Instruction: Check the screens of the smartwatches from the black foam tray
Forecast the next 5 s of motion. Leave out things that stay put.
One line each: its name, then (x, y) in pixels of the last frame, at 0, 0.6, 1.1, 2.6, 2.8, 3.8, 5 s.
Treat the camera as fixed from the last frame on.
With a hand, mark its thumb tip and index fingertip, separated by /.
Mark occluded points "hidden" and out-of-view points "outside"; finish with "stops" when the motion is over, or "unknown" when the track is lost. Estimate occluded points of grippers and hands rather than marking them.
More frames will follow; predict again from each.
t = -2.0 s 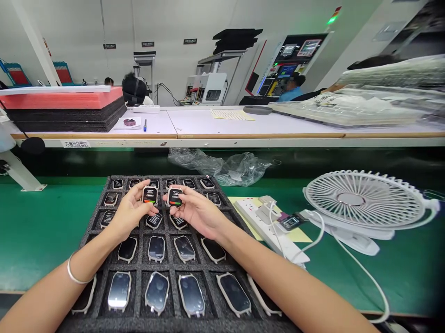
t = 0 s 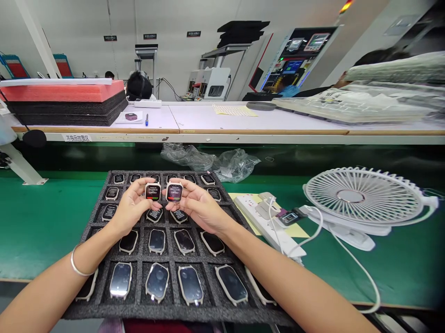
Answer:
smartwatch with pale metal case: (153, 191) (153, 190) (153, 190) (157, 194) (155, 185) (156, 66) (154, 198)
smartwatch with pale metal case: (175, 191) (174, 190) (174, 190) (177, 191) (175, 185) (195, 60) (174, 199)
left hand: (157, 202)/(153, 181) (158, 202)/(154, 181) (161, 201)/(153, 180) (157, 199)/(158, 183) (153, 190)/(156, 175) (168, 88)/(160, 29) (155, 200)/(154, 188)
right hand: (175, 201)/(170, 182) (175, 199)/(171, 180) (176, 203)/(170, 180) (173, 198)/(172, 181) (180, 176)/(170, 174) (196, 82)/(188, 31) (177, 208)/(169, 189)

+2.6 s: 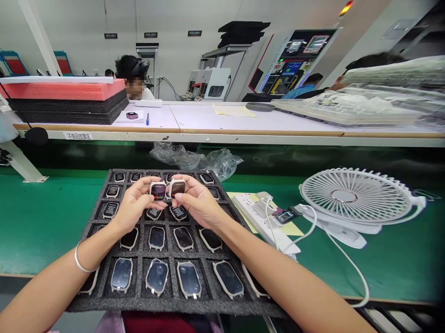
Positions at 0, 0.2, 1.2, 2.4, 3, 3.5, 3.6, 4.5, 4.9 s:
smartwatch with pale metal case: (158, 191) (156, 183) (160, 68) (154, 196) (148, 190) (147, 187) (148, 187) (153, 128) (152, 100)
smartwatch with pale metal case: (177, 189) (175, 183) (198, 63) (174, 197) (173, 198) (172, 199) (172, 199) (181, 129) (182, 101)
left hand: (158, 196)/(159, 182) (154, 187)/(157, 174) (171, 89)/(164, 31) (156, 198)/(155, 186) (148, 193)/(148, 179) (149, 195)/(147, 171) (150, 195)/(148, 172) (162, 142)/(155, 108) (164, 116)/(154, 73)
right hand: (173, 195)/(172, 179) (180, 174)/(171, 172) (198, 83)/(191, 35) (177, 206)/(169, 187) (176, 207)/(168, 189) (175, 209)/(167, 190) (175, 209)/(167, 190) (184, 147)/(178, 114) (185, 118)/(178, 83)

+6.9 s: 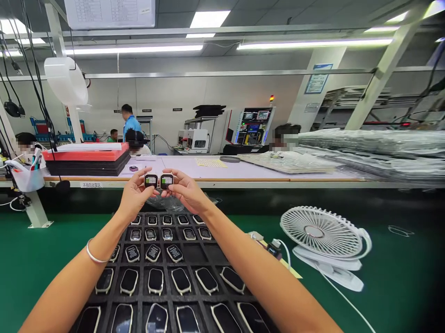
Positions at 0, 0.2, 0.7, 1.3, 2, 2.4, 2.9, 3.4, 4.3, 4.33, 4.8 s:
smartwatch with pale metal case: (150, 181) (150, 195) (153, 214) (155, 227) (153, 232) stops
smartwatch with pale metal case: (166, 181) (167, 195) (169, 214) (170, 228) stops
left hand: (158, 188)/(151, 169) (157, 197)/(153, 182) (159, 219)/(156, 202) (157, 229)/(157, 216) (156, 234)/(153, 223) (156, 233)/(153, 221) (160, 241)/(155, 222) stops
right hand: (168, 189)/(163, 172) (168, 199)/(163, 186) (170, 220)/(165, 206) (170, 234)/(166, 220) (174, 222)/(168, 224) (172, 225)/(168, 223) (171, 241)/(167, 222) stops

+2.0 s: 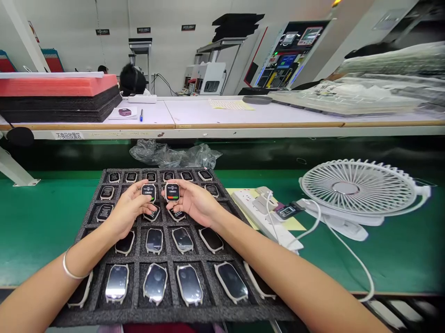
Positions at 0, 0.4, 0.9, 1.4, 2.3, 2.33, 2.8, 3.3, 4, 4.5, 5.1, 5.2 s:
left hand: (153, 195)/(149, 181) (152, 195)/(149, 179) (157, 204)/(151, 182) (158, 204)/(152, 181) (158, 204)/(153, 182) (158, 204)/(153, 182) (157, 201)/(153, 183) (157, 198)/(154, 185) (158, 197)/(156, 185) (158, 198)/(155, 182) (158, 202)/(154, 179) (159, 204)/(155, 180)
right hand: (175, 180)/(167, 182) (173, 184)/(168, 182) (172, 203)/(167, 181) (171, 202)/(165, 181) (171, 201)/(165, 181) (171, 201)/(165, 181) (170, 202)/(165, 182) (169, 198)/(166, 184) (168, 197)/(165, 185) (168, 197)/(165, 183) (168, 200)/(165, 182) (168, 201)/(165, 182)

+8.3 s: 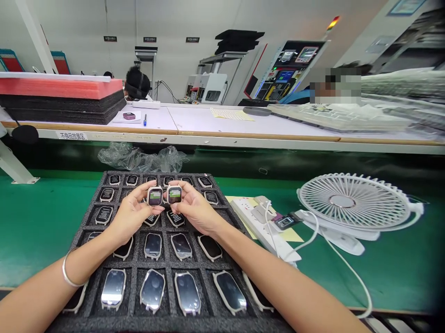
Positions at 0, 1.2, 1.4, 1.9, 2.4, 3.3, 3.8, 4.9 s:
smartwatch with pale metal case: (155, 196) (192, 207) (202, 217) (199, 218) (199, 218) hidden hidden hidden
smartwatch with pale metal case: (175, 194) (213, 194) (225, 213) (223, 217) stops
smartwatch with pale metal case: (93, 240) (93, 240) (93, 240) (93, 240) (93, 246) (147, 195) stops
smartwatch with pale metal case: (123, 248) (123, 248) (123, 248) (123, 248) (120, 246) (159, 201) stops
left hand: (160, 209)/(156, 183) (194, 220)/(189, 203) (206, 226)/(201, 209) (124, 214)/(116, 214) (100, 244)/(95, 242) (155, 201)/(155, 191) (154, 201)/(152, 188) (153, 203)/(152, 189)
right hand: (171, 209)/(169, 185) (212, 207)/(203, 184) (227, 223)/(215, 206) (229, 227)/(218, 217) (117, 252)/(128, 237) (164, 202)/(156, 192) (168, 199)/(159, 187) (168, 205)/(158, 189)

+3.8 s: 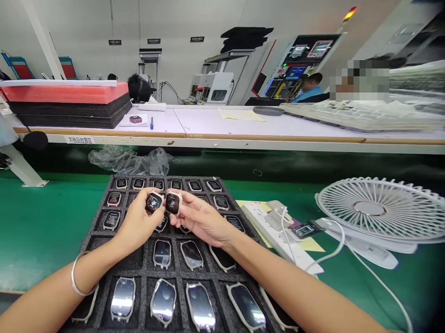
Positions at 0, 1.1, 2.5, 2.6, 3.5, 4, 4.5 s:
left hand: (163, 206)/(160, 193) (162, 209)/(160, 194) (164, 209)/(162, 194) (164, 209)/(162, 195) (164, 210)/(162, 195) (166, 205)/(161, 193) (161, 194)/(161, 186)
right hand: (178, 206)/(167, 192) (179, 213)/(167, 195) (179, 215)/(167, 197) (179, 215)/(167, 197) (179, 216)/(167, 198) (178, 206)/(168, 193) (184, 198)/(175, 190)

